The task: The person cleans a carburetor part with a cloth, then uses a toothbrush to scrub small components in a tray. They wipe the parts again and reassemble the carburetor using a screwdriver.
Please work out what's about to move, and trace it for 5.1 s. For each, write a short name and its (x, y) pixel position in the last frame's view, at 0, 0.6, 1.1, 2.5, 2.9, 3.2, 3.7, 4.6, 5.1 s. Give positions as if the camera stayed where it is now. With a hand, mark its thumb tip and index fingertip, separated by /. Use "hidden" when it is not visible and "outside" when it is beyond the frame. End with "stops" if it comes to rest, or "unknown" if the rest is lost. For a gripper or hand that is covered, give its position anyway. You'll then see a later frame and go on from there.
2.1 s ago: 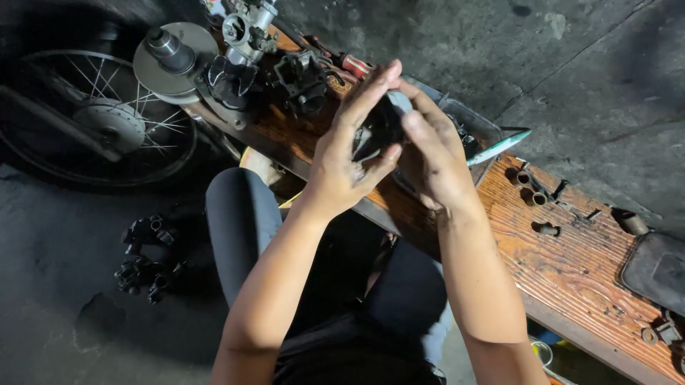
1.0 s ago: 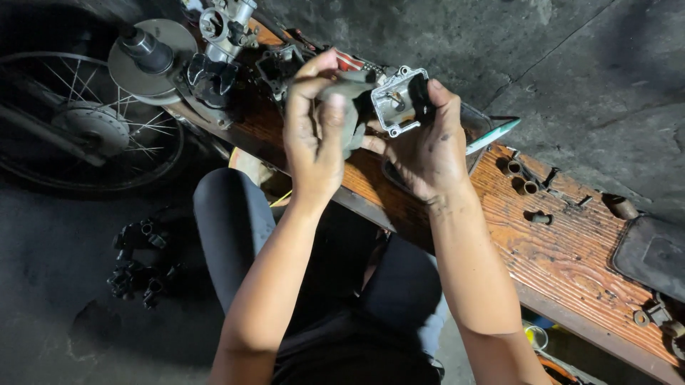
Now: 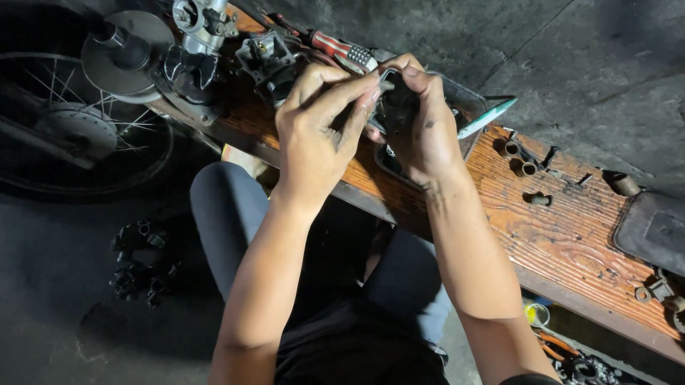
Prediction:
silver carburetor float bowl: (395, 103) (395, 103) (395, 97) (388, 114) (380, 108) (382, 110) (396, 98) (380, 115) (385, 107)
grey cleaning cloth: (342, 115) (346, 114) (343, 125) (339, 117) (332, 112) (330, 111) (332, 117) (366, 98) (363, 115)
left hand: (372, 90)/(377, 77) (376, 86)/(374, 85) (370, 106)/(368, 105) (369, 97)/(370, 90) (360, 87)/(361, 79) (359, 88)/(360, 80) (366, 100)/(357, 89) (371, 105)/(391, 101) (365, 111)/(367, 119)
right hand: (404, 68)/(385, 82) (402, 71)/(385, 81) (416, 66)/(389, 69) (414, 71)/(407, 60) (403, 66)/(369, 93) (404, 66)/(359, 84) (433, 52)/(399, 82) (383, 62)/(351, 97) (399, 57)/(366, 83)

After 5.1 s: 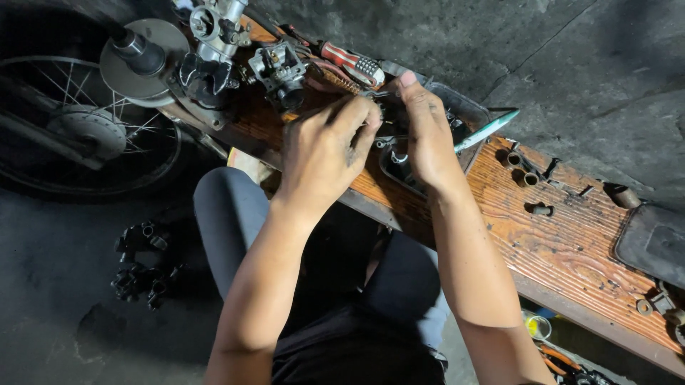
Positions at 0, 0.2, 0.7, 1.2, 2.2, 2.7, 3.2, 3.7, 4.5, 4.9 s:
silver carburetor float bowl: (392, 115) (391, 118) (408, 104) (417, 103) (404, 105) (392, 110) (387, 106) (394, 89) (392, 104) (399, 98)
grey cleaning cloth: (371, 122) (369, 128) (330, 126) (372, 120) (337, 127) (360, 111) (370, 111) (356, 128) (366, 114) (379, 163)
left hand: (373, 119)/(375, 126) (367, 135)/(372, 134) (353, 122)/(339, 102) (375, 125)/(380, 105) (326, 110)/(311, 117) (364, 143)/(379, 112) (368, 133)/(384, 114) (361, 127)/(372, 109) (380, 143)/(389, 120) (380, 151)/(401, 144)
right hand: (407, 68)/(374, 92) (405, 80)/(378, 101) (447, 63)/(410, 64) (454, 59)/(415, 93) (445, 67)/(413, 67) (421, 83)/(400, 106) (425, 82)/(388, 95) (425, 87)/(383, 57) (415, 119)/(391, 77) (423, 116)/(402, 70)

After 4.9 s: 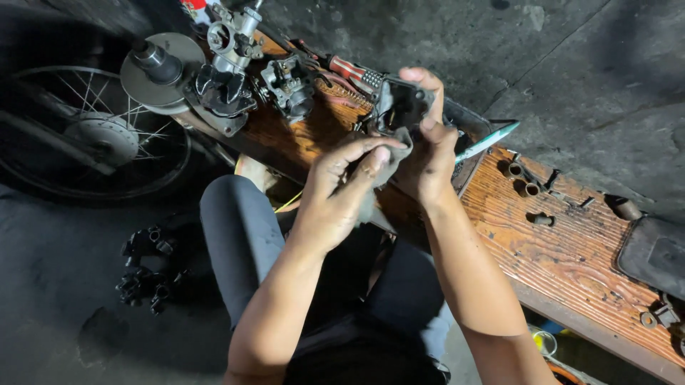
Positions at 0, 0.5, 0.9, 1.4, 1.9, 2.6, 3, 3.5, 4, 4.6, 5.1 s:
silver carburetor float bowl: (402, 105) (391, 115) (377, 116) (377, 118) (378, 107) (356, 105) (357, 103) (362, 114) (354, 122) (360, 120) (355, 127)
grey cleaning cloth: (383, 166) (349, 121) (359, 116) (343, 110) (334, 131) (343, 143) (346, 134) (337, 152) (326, 146) (324, 135) (316, 136)
left hand: (385, 154)/(404, 148) (363, 143)/(379, 102) (352, 148)/(366, 118) (335, 135)/(363, 105) (329, 139)/(349, 136) (337, 131)/(339, 119) (330, 127)/(334, 114) (332, 140)/(323, 141) (307, 121)/(301, 122) (336, 121)/(326, 107) (335, 124)/(329, 109)
right hand: (426, 122)/(405, 79) (418, 120)/(374, 86) (398, 116)/(364, 91) (400, 114)/(358, 96) (399, 110)/(366, 74) (344, 148)/(406, 89) (365, 130)/(380, 87) (357, 144)/(379, 93) (351, 148)/(364, 112) (349, 142)/(362, 107) (342, 151)/(353, 119)

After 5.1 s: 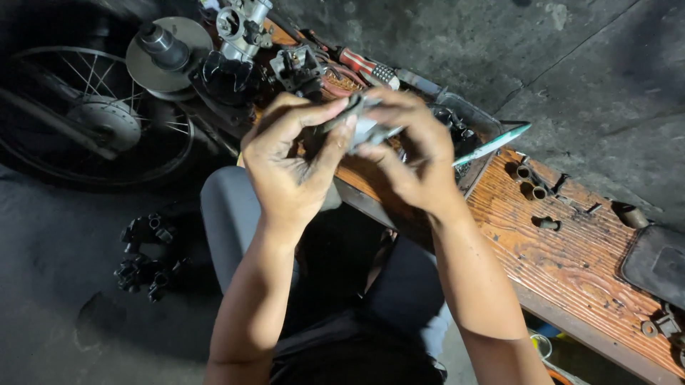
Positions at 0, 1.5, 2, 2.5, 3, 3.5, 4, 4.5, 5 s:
silver carburetor float bowl: (369, 124) (365, 115) (357, 107) (365, 112) (365, 119) (371, 111) (371, 115) (365, 123) (379, 50)
grey cleaning cloth: (332, 130) (349, 113) (362, 151) (336, 134) (333, 122) (330, 124) (335, 118) (294, 111) (320, 105)
left hand: (352, 120)/(347, 104) (353, 114)/(362, 93) (372, 148)/(379, 130) (335, 122)/(327, 115) (349, 116)/(336, 113) (349, 119)/(329, 126) (350, 107)/(342, 99) (282, 79)/(274, 70) (314, 78)/(310, 62)
right hand: (355, 147)/(368, 116) (351, 149)/(376, 88) (362, 144)/(369, 90) (355, 139)/(388, 89) (353, 147)/(380, 116) (357, 136)/(368, 90) (370, 133)/(370, 101) (362, 152)/(361, 101) (368, 79)/(372, 48)

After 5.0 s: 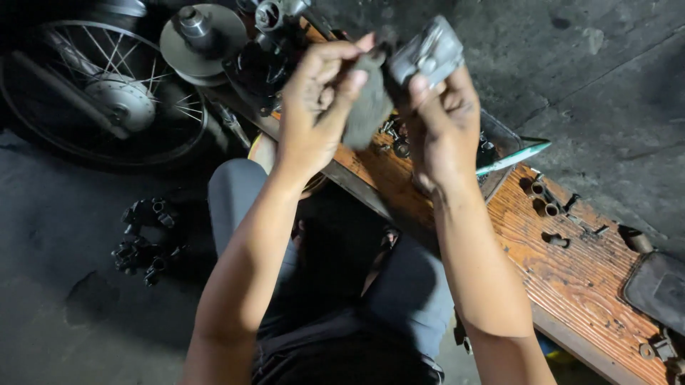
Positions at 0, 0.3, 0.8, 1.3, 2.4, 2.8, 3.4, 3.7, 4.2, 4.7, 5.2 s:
silver carburetor float bowl: (427, 55) outside (463, 38) (434, 45) (406, 65) stops
grey cleaning cloth: (367, 102) (362, 65) (398, 33) (390, 52) (378, 70) (374, 76) stops
green and white toothbrush: (512, 159) (512, 159) (512, 159) (512, 159) (512, 159) (496, 159) (498, 159) (498, 161) (500, 161) (501, 162) (508, 159)
tiny metal carburetor jet: hidden hidden hidden hidden hidden hidden hidden hidden (394, 126) (457, 148) (449, 152)
left hand: (363, 75)/(361, 59) (366, 44)/(364, 26) (374, 50)/(392, 39) (377, 68)/(379, 72) (383, 61)/(384, 52) (400, 125)/(419, 102) (391, 133)/(414, 117) (386, 122)/(394, 108) (388, 131)/(390, 125) (455, 155)/(461, 138) (447, 162)/(451, 140)
right hand: (414, 81)/(421, 52) (398, 23)/(402, 2) (448, 51)/(470, 33) (430, 65)/(443, 34) (460, 61)/(462, 55) (575, 112)/(563, 132) (554, 131)/(551, 154) (548, 132)/(546, 158) (543, 134)/(547, 152) (505, 171)/(506, 156) (508, 165)/(511, 154)

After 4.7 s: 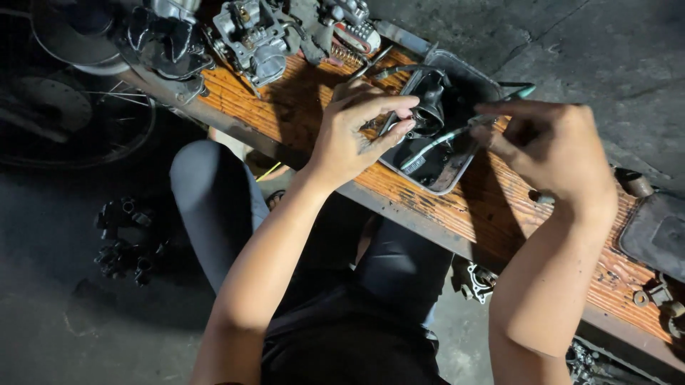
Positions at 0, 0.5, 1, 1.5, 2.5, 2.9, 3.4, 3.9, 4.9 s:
grey cleaning cloth: (309, 30) (309, 30) (309, 30) (309, 30) (309, 30) (309, 30) (309, 30) (305, 1) (326, 49)
green and white toothbrush: (469, 126) (476, 121) (495, 102) (499, 98) (490, 104) (476, 128) (481, 122) (487, 115) (487, 115)
tiny metal carburetor jet: (413, 115) (406, 121) (407, 121) (407, 119) (405, 122) (406, 117) (323, 84) (296, 77) (318, 59)
left hand: (412, 124)/(416, 103) (406, 133)/(406, 107) (407, 136)/(406, 107) (405, 133)/(405, 104) (405, 133)/(405, 107) (401, 124)/(405, 113) (322, 86)/(318, 77) (298, 80)/(288, 74) (328, 64)/(300, 86)
right hand: (477, 133)/(478, 113) (480, 124)/(483, 110) (498, 104)/(509, 91) (502, 104)/(518, 90) (512, 107)/(508, 107) (483, 134)/(484, 111) (387, 95)/(387, 74) (347, 53)/(335, 39) (338, 44)/(333, 40)

